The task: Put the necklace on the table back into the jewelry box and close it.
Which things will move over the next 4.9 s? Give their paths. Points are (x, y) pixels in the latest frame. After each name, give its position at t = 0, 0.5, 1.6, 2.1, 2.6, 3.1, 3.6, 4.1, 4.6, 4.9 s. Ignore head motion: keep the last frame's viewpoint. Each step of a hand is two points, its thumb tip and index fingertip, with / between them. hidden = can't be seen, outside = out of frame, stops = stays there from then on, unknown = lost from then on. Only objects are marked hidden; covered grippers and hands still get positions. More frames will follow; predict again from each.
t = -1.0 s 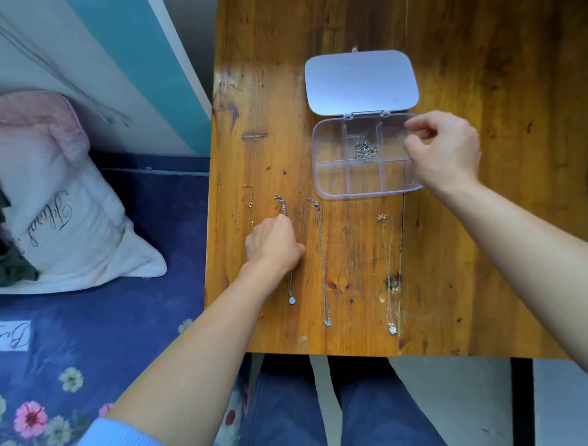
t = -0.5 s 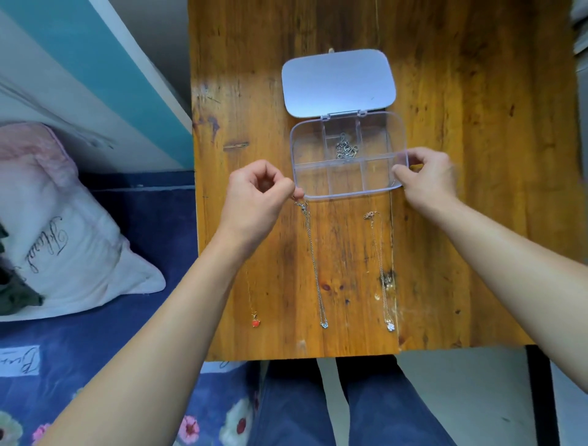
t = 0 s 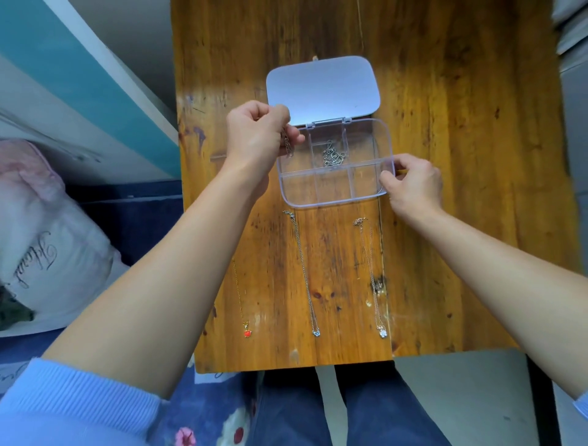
silver necklace with round pendant: (286, 145) hidden (290, 163) stops
rose-gold necklace with flower pendant: (372, 276) (372, 276) (365, 239) (378, 167) (365, 149) (356, 154) stops
thin silver necklace with small pendant: (303, 271) (303, 271) (303, 271) (303, 271) (303, 271) (303, 271) (303, 271) (300, 260) (299, 213) (303, 176)
left hand: (283, 122)/(281, 120) (292, 150)/(287, 149) (283, 173)/(273, 185) (285, 173)/(273, 187) (285, 172)/(274, 185) (290, 172)/(275, 183) (303, 265)/(289, 270) (301, 263)/(295, 268) (298, 220)/(292, 226) (278, 146)/(282, 147)
right hand: (385, 168)/(383, 161) (385, 167)/(385, 160) (377, 231)/(379, 242) (407, 105)/(414, 112) (370, 113)/(366, 115) (377, 144)/(387, 126) (378, 159)/(371, 156) (370, 173)/(371, 160) (363, 145)/(369, 126) (370, 163)/(374, 133)

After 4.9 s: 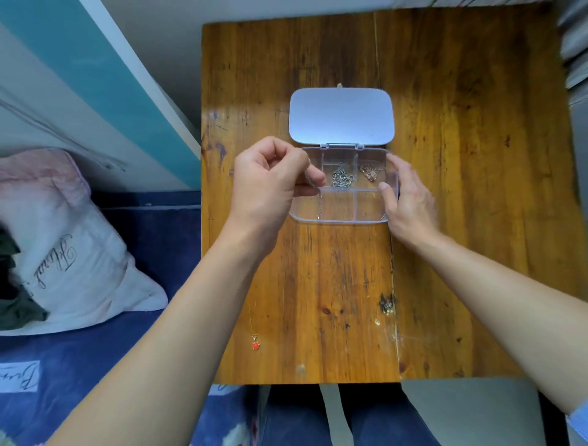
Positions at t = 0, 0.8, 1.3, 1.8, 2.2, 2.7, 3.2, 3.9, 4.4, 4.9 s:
thin silver necklace with small pendant: (321, 195) (298, 209) stops
gold necklace with red pendant: (254, 338) (254, 338) (254, 338) (254, 338) (240, 286) (238, 282) (392, 249) (573, 247) (560, 220) hidden
left hand: (300, 167)/(305, 168) (278, 197)/(281, 204) (256, 278)/(246, 291) (250, 226)/(236, 236) (244, 218)/(240, 225) (228, 222)/(223, 216) (354, 186)/(357, 183) (538, 179)/(551, 183) (482, 140)/(476, 143) (288, 161)/(282, 171)
right hand: (383, 184)/(388, 156) (385, 183)/(389, 156) (383, 183)/(388, 156) (381, 232)/(403, 212) (265, 312)/(274, 300) (263, 320)/(268, 323) (412, 302)/(417, 304) (548, 305)/(554, 310) (509, 237)/(510, 236) (392, 124)/(395, 137)

